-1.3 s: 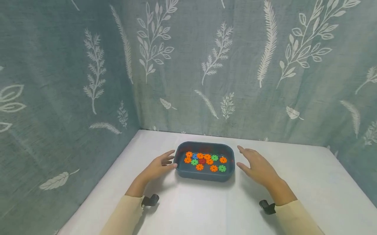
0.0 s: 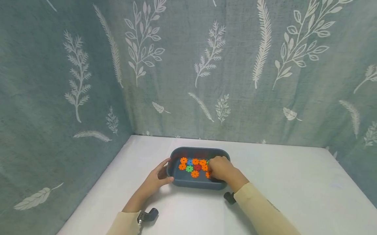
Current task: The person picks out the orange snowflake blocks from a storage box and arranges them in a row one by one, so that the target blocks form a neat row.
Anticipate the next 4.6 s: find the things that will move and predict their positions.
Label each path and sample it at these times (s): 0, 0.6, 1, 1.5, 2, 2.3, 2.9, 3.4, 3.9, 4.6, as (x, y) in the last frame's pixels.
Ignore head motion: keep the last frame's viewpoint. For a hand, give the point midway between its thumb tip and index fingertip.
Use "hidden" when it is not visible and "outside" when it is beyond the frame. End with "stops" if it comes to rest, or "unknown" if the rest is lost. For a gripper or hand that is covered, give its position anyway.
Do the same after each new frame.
orange snowflake block: (209, 174) (208, 175) (210, 169) (223, 162) (236, 160) (239, 162) (238, 166) stops
right hand: (205, 174) (203, 172) (203, 166) (217, 159) (232, 158) (235, 160) (235, 164) (238, 165) (236, 166) (225, 154)

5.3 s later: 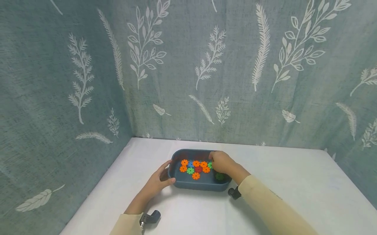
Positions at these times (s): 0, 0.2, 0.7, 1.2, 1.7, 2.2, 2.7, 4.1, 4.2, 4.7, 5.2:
orange snowflake block: (217, 169) (216, 170) (214, 172) (212, 172) (212, 171) (212, 171) (216, 164) (244, 166) (245, 167) (248, 169) (248, 170)
right hand: (207, 161) (205, 162) (207, 163) (209, 170) (209, 170) (206, 168) (210, 161) (238, 164) (239, 166) (243, 167) (243, 168)

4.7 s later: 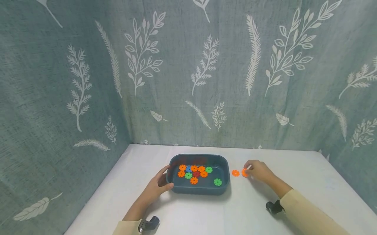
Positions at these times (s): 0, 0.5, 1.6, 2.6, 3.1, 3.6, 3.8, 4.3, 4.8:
orange snowflake block: (194, 180) (194, 180) (194, 180) (194, 180) (193, 181) (193, 180) (193, 180) (197, 177) (209, 171)
right hand: (240, 170) (240, 171) (234, 165) (193, 176) (189, 179) (189, 180) (189, 180) (193, 175) (205, 169)

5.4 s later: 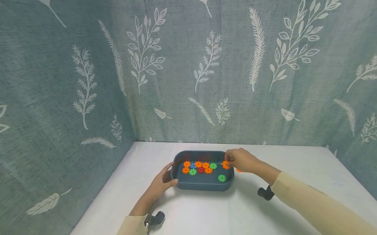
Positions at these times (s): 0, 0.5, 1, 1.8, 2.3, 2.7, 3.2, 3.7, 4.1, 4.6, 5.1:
orange snowflake block: (226, 164) (239, 163) (249, 166) (260, 170) stops
right hand: (222, 164) (234, 162) (245, 166) (257, 168) (257, 168) (257, 168) (256, 168) (256, 169) (256, 168) (248, 165) (228, 160)

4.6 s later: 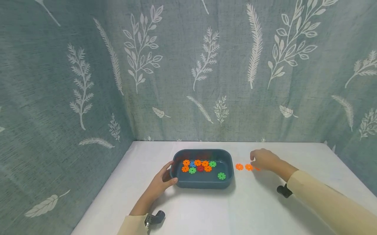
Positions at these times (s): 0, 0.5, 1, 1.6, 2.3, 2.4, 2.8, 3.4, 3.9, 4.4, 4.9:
orange snowflake block: (208, 168) (208, 168) (208, 168) (207, 169) (208, 170) (208, 170) (208, 170) (216, 165) (228, 157) (244, 158) (257, 160)
right hand: (247, 163) (227, 159) (211, 162) (203, 169) (204, 170) (204, 169) (204, 169) (211, 163) (223, 157) (239, 157) (252, 160)

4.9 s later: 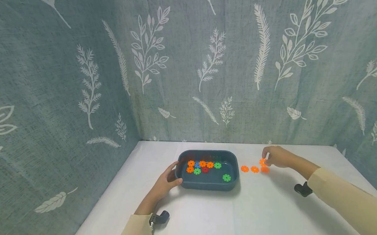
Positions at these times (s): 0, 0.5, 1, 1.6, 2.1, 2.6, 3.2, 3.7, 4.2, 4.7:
orange snowflake block: (263, 163) (272, 167) (275, 168) (275, 168) (275, 170) (275, 170) (275, 171) (275, 171) (275, 171) hidden
right hand: (258, 162) (268, 166) (272, 168) (272, 168) (273, 169) (273, 169) (272, 167) (263, 163) (242, 160) (222, 157)

